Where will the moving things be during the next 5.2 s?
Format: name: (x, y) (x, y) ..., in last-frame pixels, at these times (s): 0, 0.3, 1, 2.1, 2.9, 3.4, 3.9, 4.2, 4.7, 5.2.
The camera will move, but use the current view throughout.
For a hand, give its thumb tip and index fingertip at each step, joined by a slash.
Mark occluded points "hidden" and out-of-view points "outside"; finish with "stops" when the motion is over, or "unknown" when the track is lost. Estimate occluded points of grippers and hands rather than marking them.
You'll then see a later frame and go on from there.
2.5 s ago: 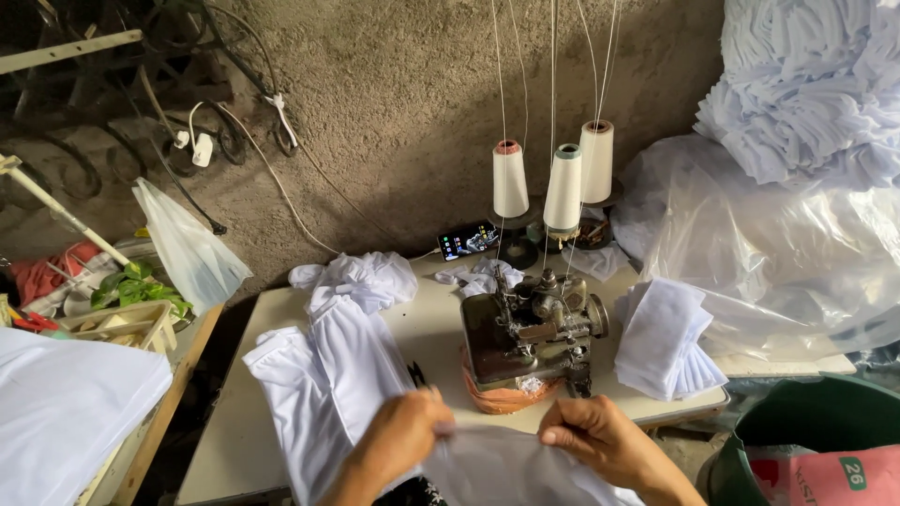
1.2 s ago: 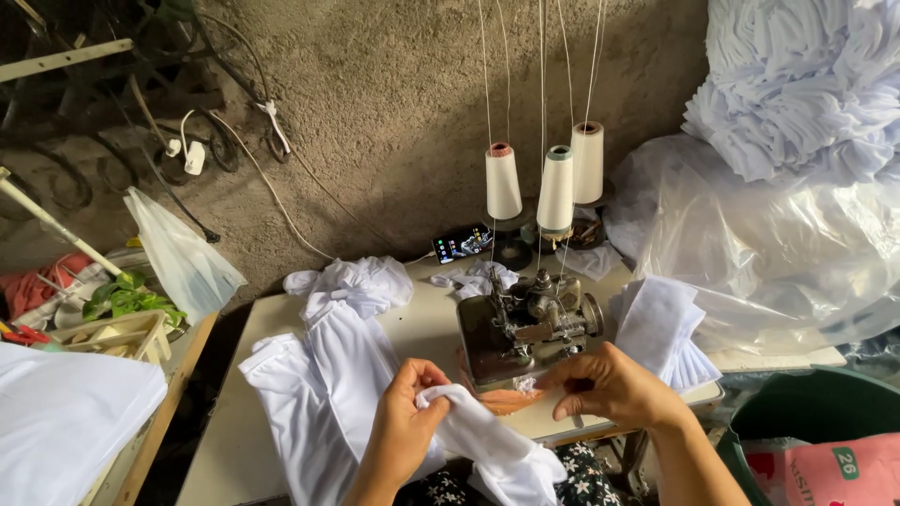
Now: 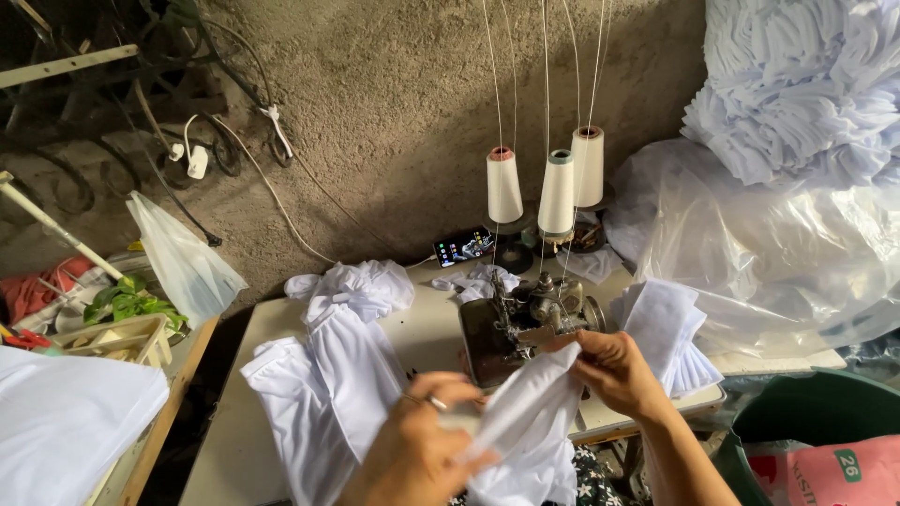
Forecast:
white cuffed garment: (527, 429) (558, 444) (503, 420) (475, 417) (515, 428) (524, 431) (517, 417) (518, 415) (516, 402) (516, 400)
left hand: (489, 445)/(484, 422) (551, 466)/(559, 465) (511, 345)/(505, 337) (426, 355)/(426, 347) (508, 382)/(509, 353) (513, 378)/(516, 352) (521, 373)/(518, 357) (524, 376)/(519, 355) (525, 376)/(522, 359) (525, 369)/(494, 332)
right hand: (562, 361)/(544, 351) (543, 382)/(526, 388) (500, 422)/(517, 411) (516, 440)/(519, 439) unknown

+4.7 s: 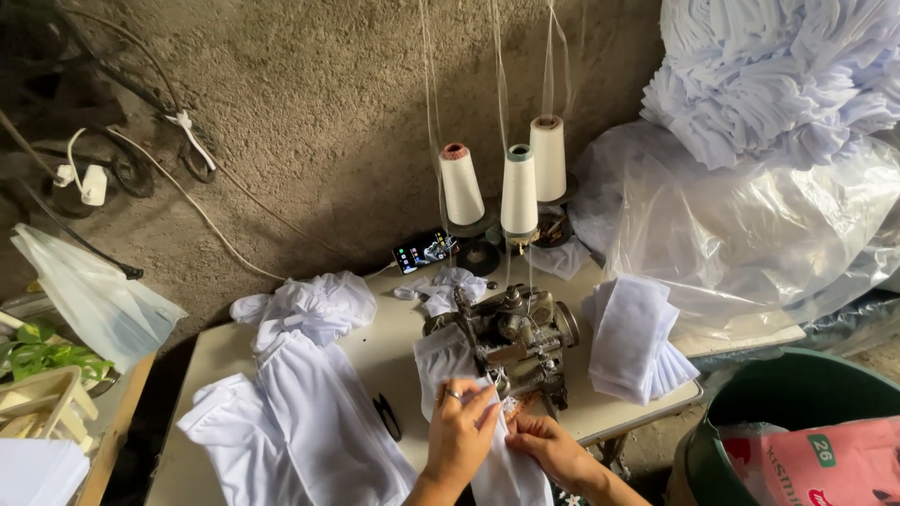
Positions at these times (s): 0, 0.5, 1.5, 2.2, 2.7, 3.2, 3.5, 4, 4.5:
white cuffed garment: (489, 436) (489, 432) (492, 444) (491, 430) (491, 430) (499, 425) (471, 417) (480, 414) (497, 422)
left hand: (497, 406)/(493, 388) (497, 396)/(460, 358) outside outside outside outside/(505, 477) (416, 398)/(419, 413) (445, 412)/(451, 427) (437, 427)/(436, 437)
right hand: (506, 439)/(510, 450) (501, 408)/(503, 423) (581, 505)/(581, 503) outside outside/(568, 505) (600, 491)/(592, 469) outside outside (626, 475)/(618, 459)

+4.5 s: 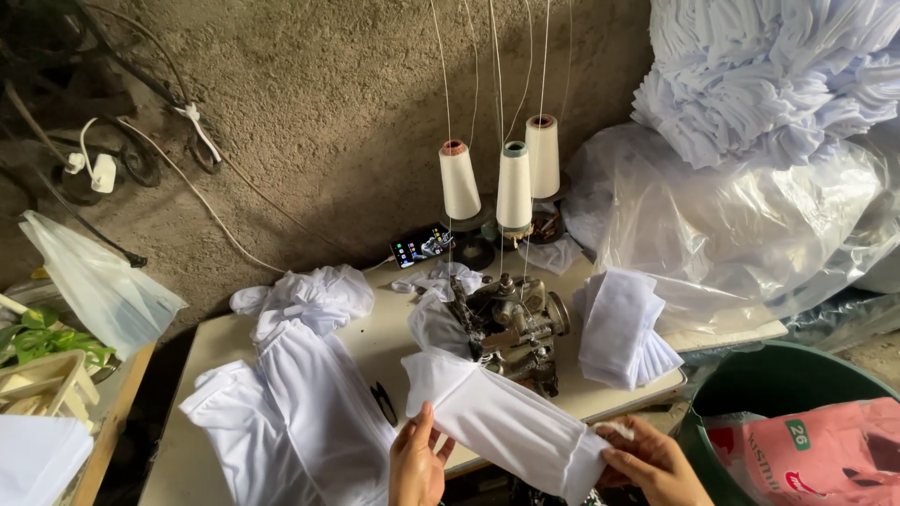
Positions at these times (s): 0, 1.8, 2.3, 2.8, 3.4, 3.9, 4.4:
white cuffed garment: (485, 401) (472, 409) (448, 372) (446, 364) (444, 357) (437, 324) (412, 395)
left hand: (428, 406)/(428, 415) (486, 388)/(482, 371) (487, 393)/(483, 374) (475, 372)/(473, 364) (421, 307)/(420, 311) (413, 271)/(405, 272) (377, 366)/(375, 344)
right hand: (606, 449)/(599, 435) (521, 495)/(526, 495) (504, 477)/(503, 462) (495, 432)/(505, 432) (480, 397)/(473, 384) (485, 389)/(478, 365) (483, 392)/(488, 402)

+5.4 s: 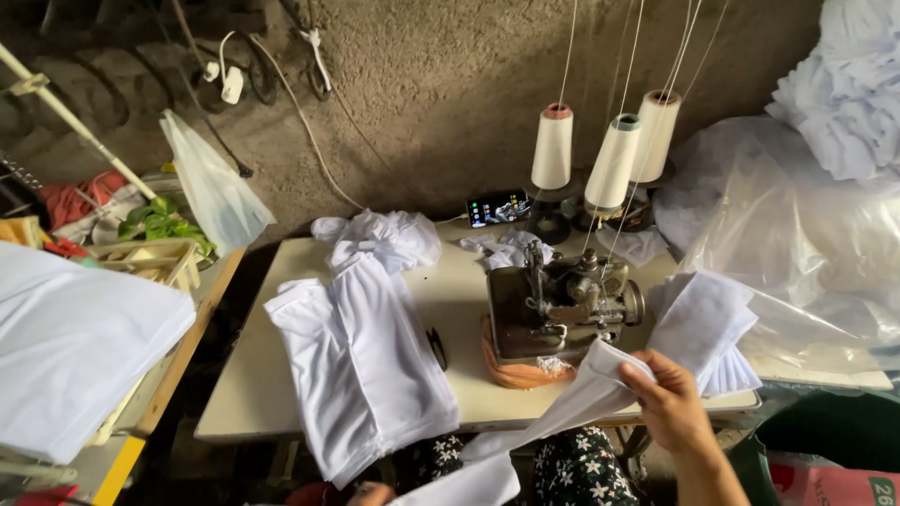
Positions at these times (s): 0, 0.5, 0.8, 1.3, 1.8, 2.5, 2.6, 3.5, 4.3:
white cuffed garment: (541, 429) (447, 372) (385, 334) (269, 264) outside stops

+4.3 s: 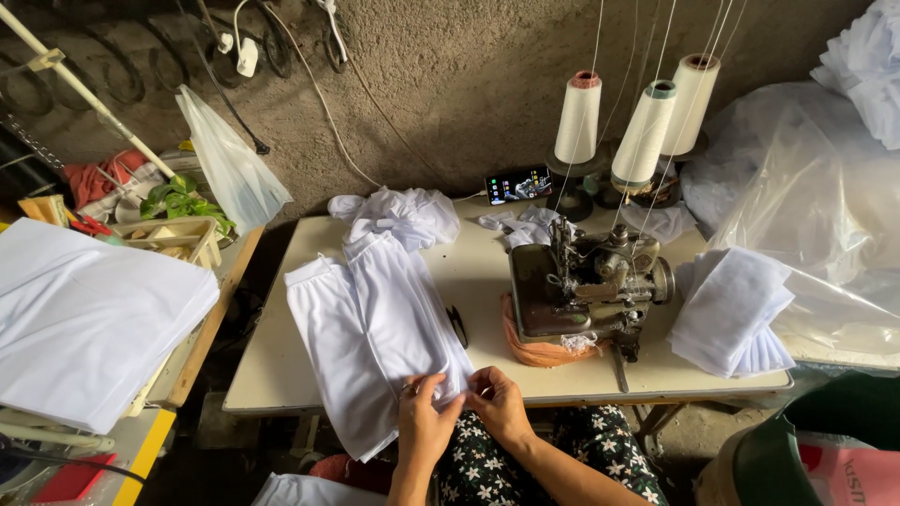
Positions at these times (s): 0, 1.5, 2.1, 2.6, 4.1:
white fabric pieces with gathered cuffs: (370, 340) (369, 339) (372, 340) (371, 339) (297, 288)
left hand: (463, 397)/(446, 379) (439, 397)/(439, 397) (420, 384)/(424, 400) (436, 391)/(431, 399) (153, 285)/(162, 239)
right hand: (464, 394)/(469, 386) (441, 396)/(444, 379) (450, 388)/(447, 385) (451, 384)/(438, 373) (348, 203)/(319, 190)

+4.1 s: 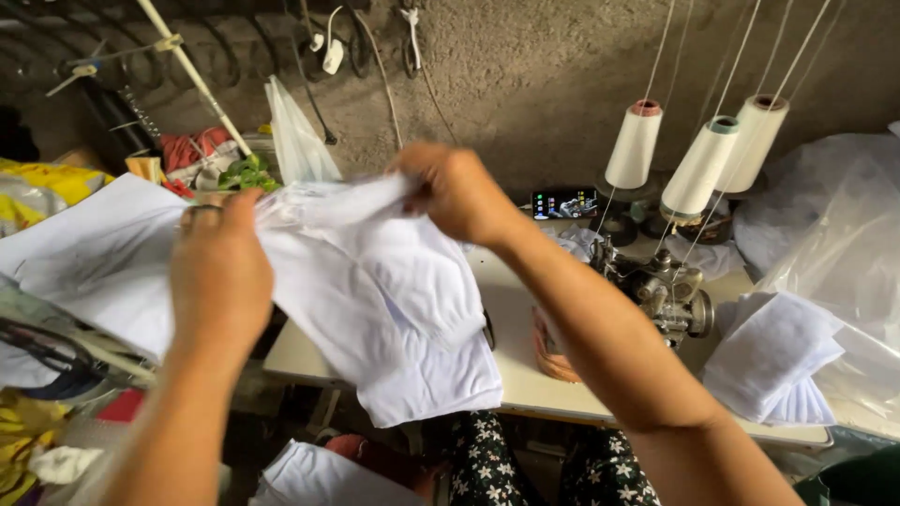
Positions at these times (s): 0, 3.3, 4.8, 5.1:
left hand: (246, 236)/(258, 199) (481, 393)/(480, 384) (473, 382)/(474, 382) (472, 386)/(473, 386)

